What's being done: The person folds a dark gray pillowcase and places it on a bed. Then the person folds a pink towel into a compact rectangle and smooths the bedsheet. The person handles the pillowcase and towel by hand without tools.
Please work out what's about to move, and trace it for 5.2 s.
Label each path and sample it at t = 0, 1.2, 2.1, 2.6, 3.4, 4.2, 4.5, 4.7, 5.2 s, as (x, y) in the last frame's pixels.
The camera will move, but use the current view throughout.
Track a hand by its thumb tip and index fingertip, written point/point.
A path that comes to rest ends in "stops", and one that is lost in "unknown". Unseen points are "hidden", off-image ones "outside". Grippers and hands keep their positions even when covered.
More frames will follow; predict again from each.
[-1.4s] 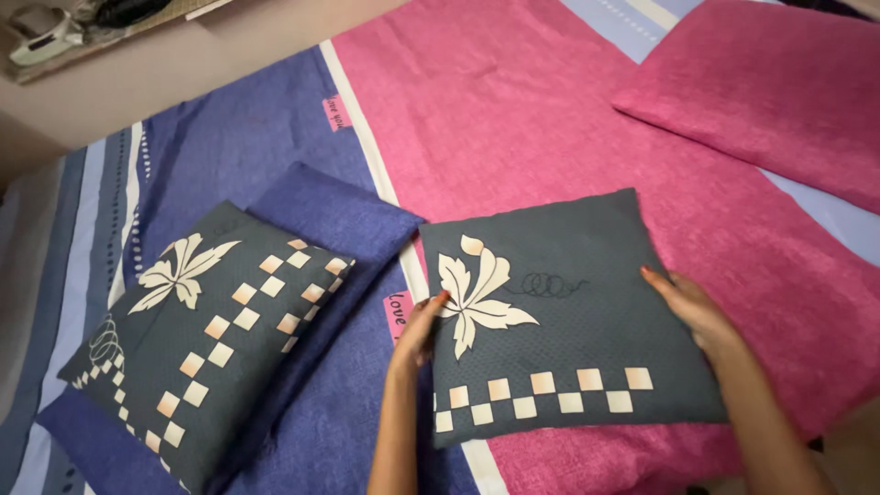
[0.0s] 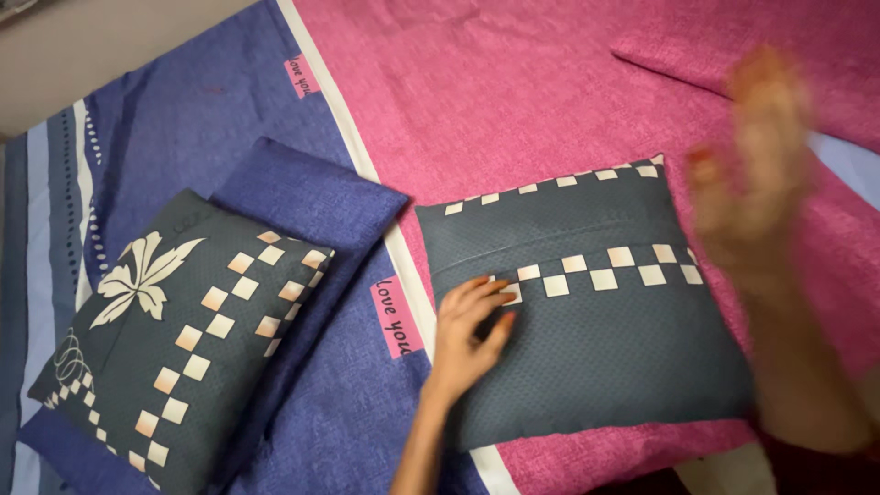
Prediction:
dark gray cushion with leaf print: (571, 302) (556, 310) (564, 294) (558, 284) (551, 295) (569, 299) (575, 298) (572, 288) (566, 278)
left hand: (508, 318)/(508, 297) (458, 285)/(459, 277) (403, 303)/(408, 293) (419, 296)/(417, 285) (438, 264)/(450, 273) (412, 354)/(425, 328) (449, 306)/(439, 273) (542, 310)/(525, 267) (462, 285)/(454, 286)
right hand: (664, 170)/(685, 123) (595, 237)/(641, 184) (411, 278)/(432, 227) (496, 311)/(516, 243) (641, 248)/(640, 258) (725, 274)/(695, 253) (677, 220)/(712, 163) (573, 260)/(595, 206) (648, 203)/(673, 209)

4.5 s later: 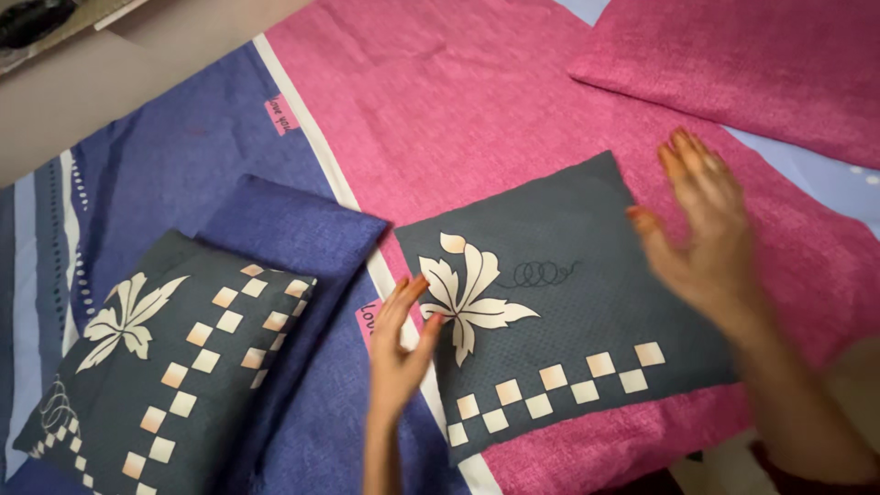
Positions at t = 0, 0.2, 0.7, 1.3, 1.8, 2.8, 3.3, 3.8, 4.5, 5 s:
dark gray cushion with leaf print: (553, 302) (552, 294) (550, 284) (479, 188) (487, 248) (502, 263) (536, 290) (680, 339) (559, 184) (511, 248)
left hand: (434, 320)/(421, 288) (525, 317)/(505, 276) (450, 299)/(443, 301) (413, 195)/(350, 137) (492, 241)/(476, 172) (334, 290)/(333, 271) (247, 243)/(252, 234) (406, 268)/(403, 257) (278, 256)/(166, 255) (337, 258)/(318, 260)
right hand: (641, 220)/(665, 164) (553, 266)/(568, 212) (621, 205)/(648, 208) (598, 254)/(595, 250) (635, 216)/(629, 219) (686, 147)/(684, 143) (800, 161)/(808, 148) (539, 380)/(530, 246) (763, 22)/outside (681, 132)/(662, 113)

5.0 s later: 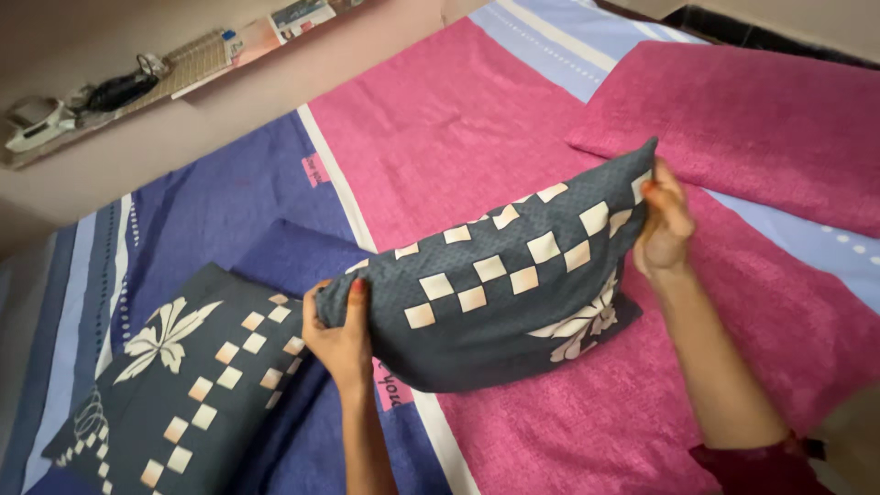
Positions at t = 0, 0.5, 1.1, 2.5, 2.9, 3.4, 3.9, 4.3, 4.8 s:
dark gray cushion with leaf print: (502, 282) (505, 291) (523, 304) (521, 344) (519, 352) (516, 354) (521, 356) (519, 357) (516, 350)
left hand: (355, 285)/(340, 287) (339, 273)/(330, 268) (310, 303)/(305, 295) (406, 343)/(399, 354) (400, 351)/(395, 360) (407, 368)/(404, 381) (405, 362)/(406, 372) (397, 364)/(391, 373) (391, 346)/(389, 352)
right hand: (648, 193)/(632, 177) (662, 191)/(662, 188) (726, 197)/(719, 190) (595, 290)/(600, 297) (605, 281)/(618, 290) (579, 310)/(601, 320) (604, 289)/(618, 304) (600, 301)/(607, 305) (579, 255)/(605, 254)

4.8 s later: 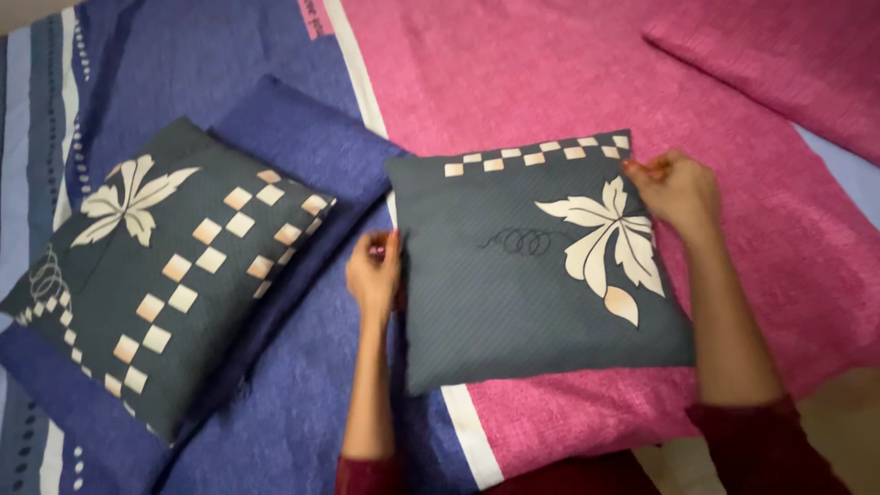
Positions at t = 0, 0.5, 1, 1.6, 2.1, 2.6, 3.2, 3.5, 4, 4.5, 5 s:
dark gray cushion with leaf print: (529, 261) (524, 255) (527, 258) (533, 248) (534, 257) (524, 254) (493, 223) (217, 192) (132, 252) (111, 255) (81, 272)
left hand: (394, 235)/(390, 241) (403, 211)/(395, 222) (457, 226)/(443, 217) (384, 238)/(397, 229) (392, 239)/(403, 234) (415, 252)/(404, 251) (341, 252)/(340, 241) outside (113, 313)/(50, 329) (247, 238)/(178, 232) (613, 223)/(615, 194)
right hand: (626, 167)/(654, 172) (633, 156)/(637, 161) (562, 162)/(607, 109) (456, 153)/(497, 88) (522, 232)/(547, 178) (615, 236)/(622, 231) (618, 249)/(625, 181) (343, 133)/(324, 64) (260, 296)/(215, 225) (317, 293)/(291, 223) (669, 247)/(717, 200)

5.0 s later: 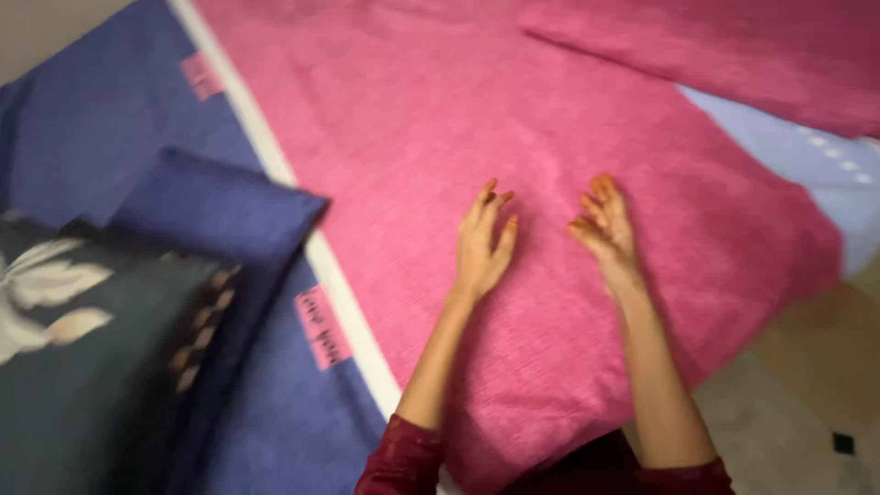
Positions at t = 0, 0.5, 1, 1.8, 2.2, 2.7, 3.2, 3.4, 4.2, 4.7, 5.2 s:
pink pillow: (729, 52) (729, 52) (748, 46) (702, 74) (597, 92) (425, 205) (440, 207) (447, 203) (484, 173) (508, 205) (502, 222)
left hand: (514, 221)/(509, 194) (624, 180)/(620, 164) (598, 136)/(583, 112) (503, 115)/(532, 84) (373, 212)/(352, 165) (261, 365)/(219, 333) (362, 295)/(308, 274) (358, 295)/(304, 271) (267, 311)/(255, 307) (383, 345)/(331, 333) (381, 343)/(332, 336)
right hand: (573, 228)/(602, 177) (720, 118)/(718, 112) (735, 66)/(719, 60) (856, 56)/(839, 35) (824, 33)/(789, 23) (447, 304)/(454, 284) (438, 178)/(456, 134) (467, 158)/(489, 138) (603, 88)/(657, 65) (569, 148)/(603, 110) (445, 237)/(459, 189)

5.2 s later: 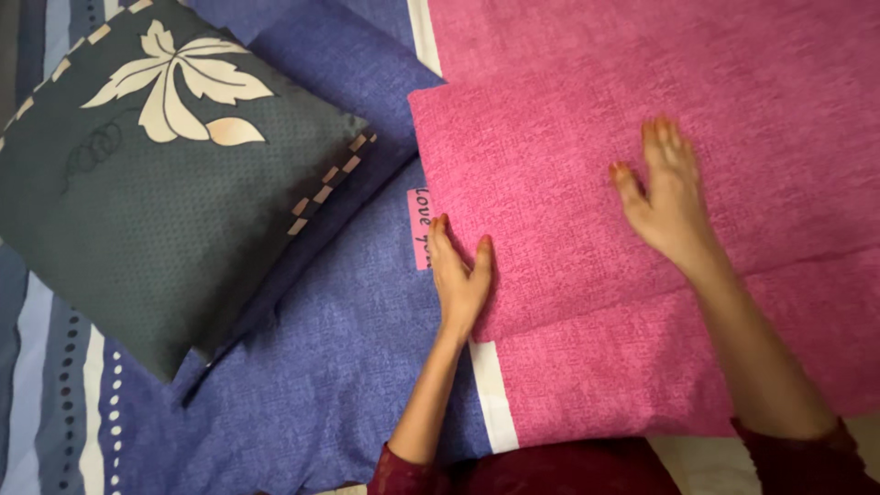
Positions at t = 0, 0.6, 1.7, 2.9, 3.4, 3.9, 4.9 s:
pink pillow: (646, 172) (633, 169) (694, 149) (638, 135) (643, 148) (661, 154) (676, 182)
left hand: (486, 241)/(439, 216) (466, 255)/(450, 231) (526, 235)/(502, 201) (706, 197)/(692, 146) (707, 191)/(695, 135) (688, 155)/(689, 133) (471, 157)/(389, 139)
right hand: (614, 156)/(648, 110) (485, 136)/(475, 129) (733, 179)/(723, 217) outside (804, 11)/outside (715, 28)/outside (556, 108)/(592, 55)

